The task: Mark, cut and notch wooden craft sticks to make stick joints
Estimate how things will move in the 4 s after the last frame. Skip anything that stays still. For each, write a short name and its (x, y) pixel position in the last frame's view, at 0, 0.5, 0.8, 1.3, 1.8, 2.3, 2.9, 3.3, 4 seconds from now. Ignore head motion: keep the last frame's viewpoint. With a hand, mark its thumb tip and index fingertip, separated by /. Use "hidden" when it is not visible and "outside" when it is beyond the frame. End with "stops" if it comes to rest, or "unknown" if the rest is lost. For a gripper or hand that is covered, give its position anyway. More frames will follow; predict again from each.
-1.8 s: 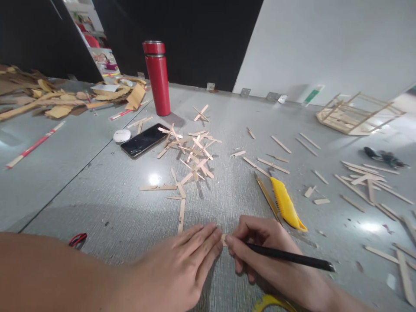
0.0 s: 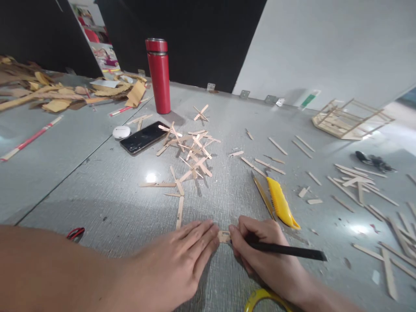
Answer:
black pen: (282, 250) (281, 249) (281, 249) (297, 225) (275, 248) (274, 247) (289, 256) (289, 269) (299, 261)
left hand: (201, 265)/(219, 239) (200, 262)/(219, 238) (199, 263)/(219, 239) (200, 264)/(219, 239) (201, 267)/(220, 241) (201, 265)/(219, 240) (204, 267)/(221, 240) (203, 261)/(220, 235) (198, 277)/(225, 244)
right hand: (226, 230)/(246, 255) (226, 226)/(248, 252) (228, 225)/(251, 249) (244, 205)/(260, 236) (222, 230)/(241, 252) (225, 227)/(249, 247) (235, 228)/(234, 236) (237, 239)/(241, 249) (241, 231)/(244, 240)

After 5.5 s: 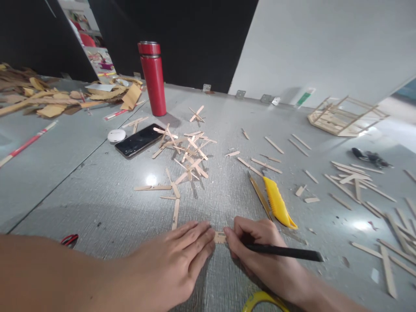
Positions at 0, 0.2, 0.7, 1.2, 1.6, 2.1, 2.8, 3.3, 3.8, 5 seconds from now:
black pen: (277, 250) (277, 250) (276, 250) (296, 227) (305, 230) (275, 245) (277, 250) (276, 246) (280, 245) (275, 241)
left hand: (201, 266)/(216, 242) (200, 268)/(216, 242) (199, 267)/(215, 243) (201, 267)/(216, 241) (200, 271)/(217, 244) (198, 266)/(216, 244) (196, 265)/(215, 244) stops
right hand: (223, 229)/(245, 254) (222, 230)/(243, 252) (222, 229)/(245, 250) (237, 209)/(253, 238) (239, 211)/(258, 238) (224, 226)/(241, 251) (225, 229)/(249, 250) (226, 228)/(249, 251) (225, 232)/(244, 254) (225, 226)/(246, 252)

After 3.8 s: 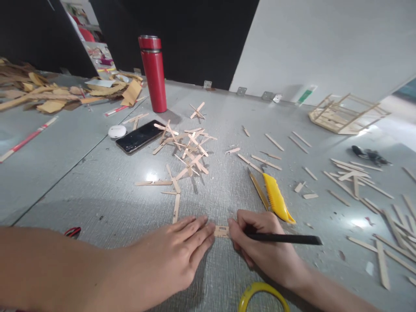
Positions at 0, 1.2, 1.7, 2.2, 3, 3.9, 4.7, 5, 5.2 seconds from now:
black pen: (278, 237) (274, 234) (267, 226) (265, 228) (268, 229) (262, 227) (266, 230) (261, 228) (263, 233)
right hand: (224, 226)/(243, 247) (225, 220)/(245, 245) (218, 218)/(236, 240) (220, 218)/(241, 240) (225, 220)/(250, 238) (218, 216)/(237, 241) (221, 215)/(239, 240) (218, 216)/(237, 240) (219, 218)/(240, 239)

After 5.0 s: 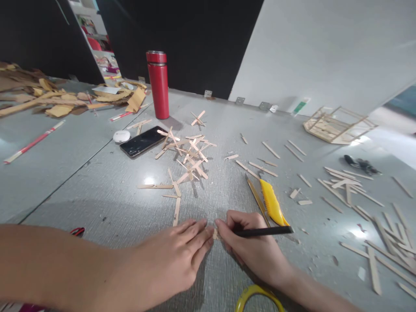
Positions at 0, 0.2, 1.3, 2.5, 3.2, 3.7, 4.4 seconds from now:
black pen: (257, 231) (259, 236) (258, 232) (279, 225) (283, 222) (281, 222) (279, 222)
slotted wooden craft stick: (216, 231) (216, 231) (215, 230) (223, 231) (224, 222) stops
plain wooden craft stick: (216, 237) (216, 236) (215, 235) (223, 238) (223, 243) (219, 240) (220, 259)
left hand: (197, 257)/(214, 238) (197, 257)/(214, 238) (197, 257)/(215, 238) (197, 261)/(217, 239) (199, 242)/(211, 246) (201, 241)/(203, 240) (197, 195)/(191, 219)
right hand: (216, 219)/(234, 243) (218, 222)/(237, 242) (217, 221)/(239, 240) (231, 207)/(246, 233) (234, 202)/(249, 224) stops

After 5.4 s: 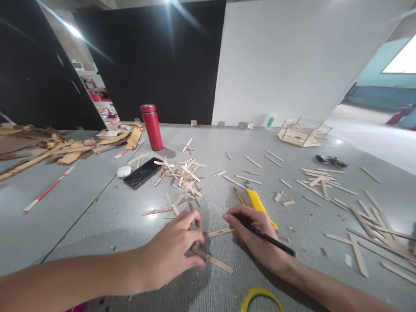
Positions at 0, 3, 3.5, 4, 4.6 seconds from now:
black pen: (265, 237) (269, 196) stops
yellow utility knife: (257, 204) (257, 204) (257, 204) (257, 202) (253, 212)
scissors with yellow and red handles: (263, 300) hidden hidden (222, 256) (222, 256)
plain wooden craft stick: (213, 261) (186, 188) (186, 189) (209, 241) (208, 234)
left hand: (202, 260)/(204, 249) (184, 201)/(184, 219) (184, 203)/(185, 222) (203, 239)/(197, 255) (194, 238)/(197, 236)

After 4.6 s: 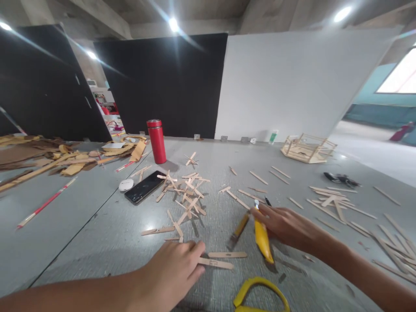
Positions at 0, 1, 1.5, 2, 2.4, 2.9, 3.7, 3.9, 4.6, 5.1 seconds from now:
yellow utility knife: (262, 236) (276, 258) (267, 259) (260, 254) (261, 259) (247, 266) (256, 274) (260, 270) (250, 266) (250, 266)
plain wooden craft stick: (214, 263) (223, 271) (222, 268) stops
left hand: (198, 265)/(200, 263) outside/(227, 282) (211, 304)/(234, 279) (212, 302)/(233, 278) outside/(234, 280) outside/(231, 265) (211, 304)/(224, 269) (214, 306)/(229, 265) (209, 311)/(222, 275) (206, 311)/(225, 273)
right hand: (267, 217)/(253, 217) (227, 249)/(234, 266) (225, 248)/(233, 263) (223, 246)/(231, 266) (223, 247)/(230, 264) (224, 246)/(229, 268) (219, 251)/(234, 272) (221, 253)/(235, 277) (218, 247)/(231, 269) (219, 249)/(230, 273)

